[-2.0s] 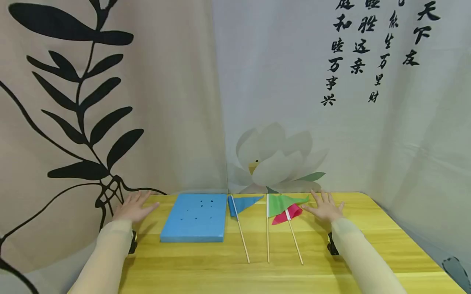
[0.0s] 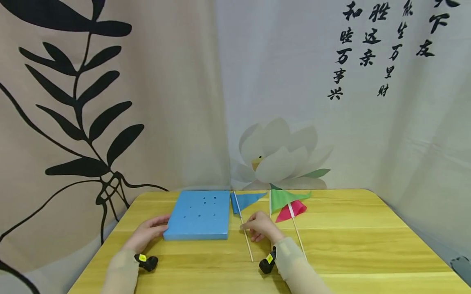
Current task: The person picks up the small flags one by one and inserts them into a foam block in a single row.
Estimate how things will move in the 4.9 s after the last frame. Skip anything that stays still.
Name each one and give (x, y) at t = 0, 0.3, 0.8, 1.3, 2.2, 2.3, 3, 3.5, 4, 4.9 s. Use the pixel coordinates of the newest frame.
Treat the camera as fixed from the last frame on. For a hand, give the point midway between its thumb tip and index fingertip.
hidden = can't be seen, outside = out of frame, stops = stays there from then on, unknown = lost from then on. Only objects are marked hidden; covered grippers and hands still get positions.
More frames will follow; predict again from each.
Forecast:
blue flag on a stick: (241, 206) (240, 206) (241, 205) (241, 205) (242, 206) (242, 206) (241, 197) (243, 172) (264, 157) (255, 153)
right hand: (239, 228) (239, 229) (240, 232) (241, 232) (243, 224) (243, 223) (245, 216) (244, 200) (242, 182) (224, 172)

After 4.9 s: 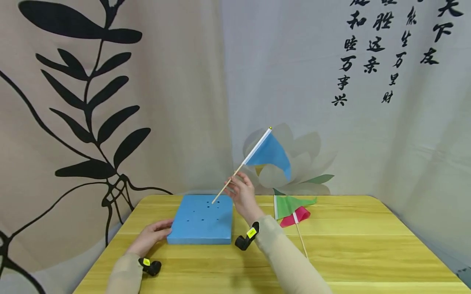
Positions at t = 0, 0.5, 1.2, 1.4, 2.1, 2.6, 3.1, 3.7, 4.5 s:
blue flag on a stick: (259, 157) (246, 166) (219, 168) (218, 168) (213, 168) (211, 168) (198, 173) (201, 189) (201, 189)
right hand: (228, 175) (216, 182) (198, 188) (198, 189) (194, 192) (192, 192) (185, 200) (200, 203) (269, 222)

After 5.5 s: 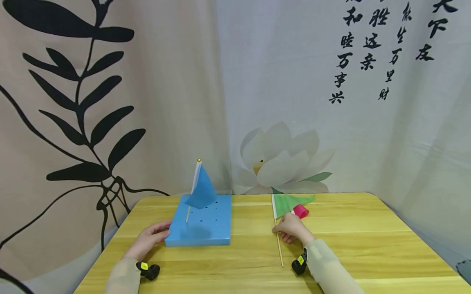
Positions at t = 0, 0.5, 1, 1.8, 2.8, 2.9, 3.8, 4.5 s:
green flag on a stick: (281, 206) (279, 207) (278, 206) (274, 176) (251, 158) (247, 160) (224, 168) (225, 173)
right hand: (271, 231) (272, 227) (271, 221) (269, 194) (225, 184) (220, 185) (203, 192) (208, 196)

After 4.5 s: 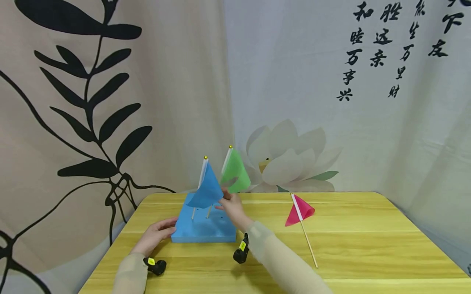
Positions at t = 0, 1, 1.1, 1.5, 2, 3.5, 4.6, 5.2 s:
pink flag on a stick: (299, 212) (299, 212) (299, 212) (299, 212) (299, 212) (312, 208) (314, 201) (320, 174)
right hand: (214, 194) (290, 205) (296, 207) (303, 216) (301, 229) (300, 225) (298, 216) (303, 200)

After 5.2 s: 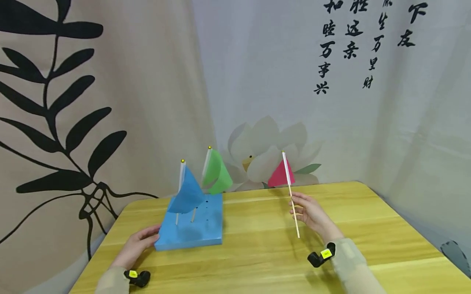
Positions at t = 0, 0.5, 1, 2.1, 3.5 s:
pink flag on a stick: (285, 176) (297, 164) (286, 156) (244, 164) (225, 175)
right hand: (286, 196) (284, 187) (260, 181) (215, 188) (210, 198)

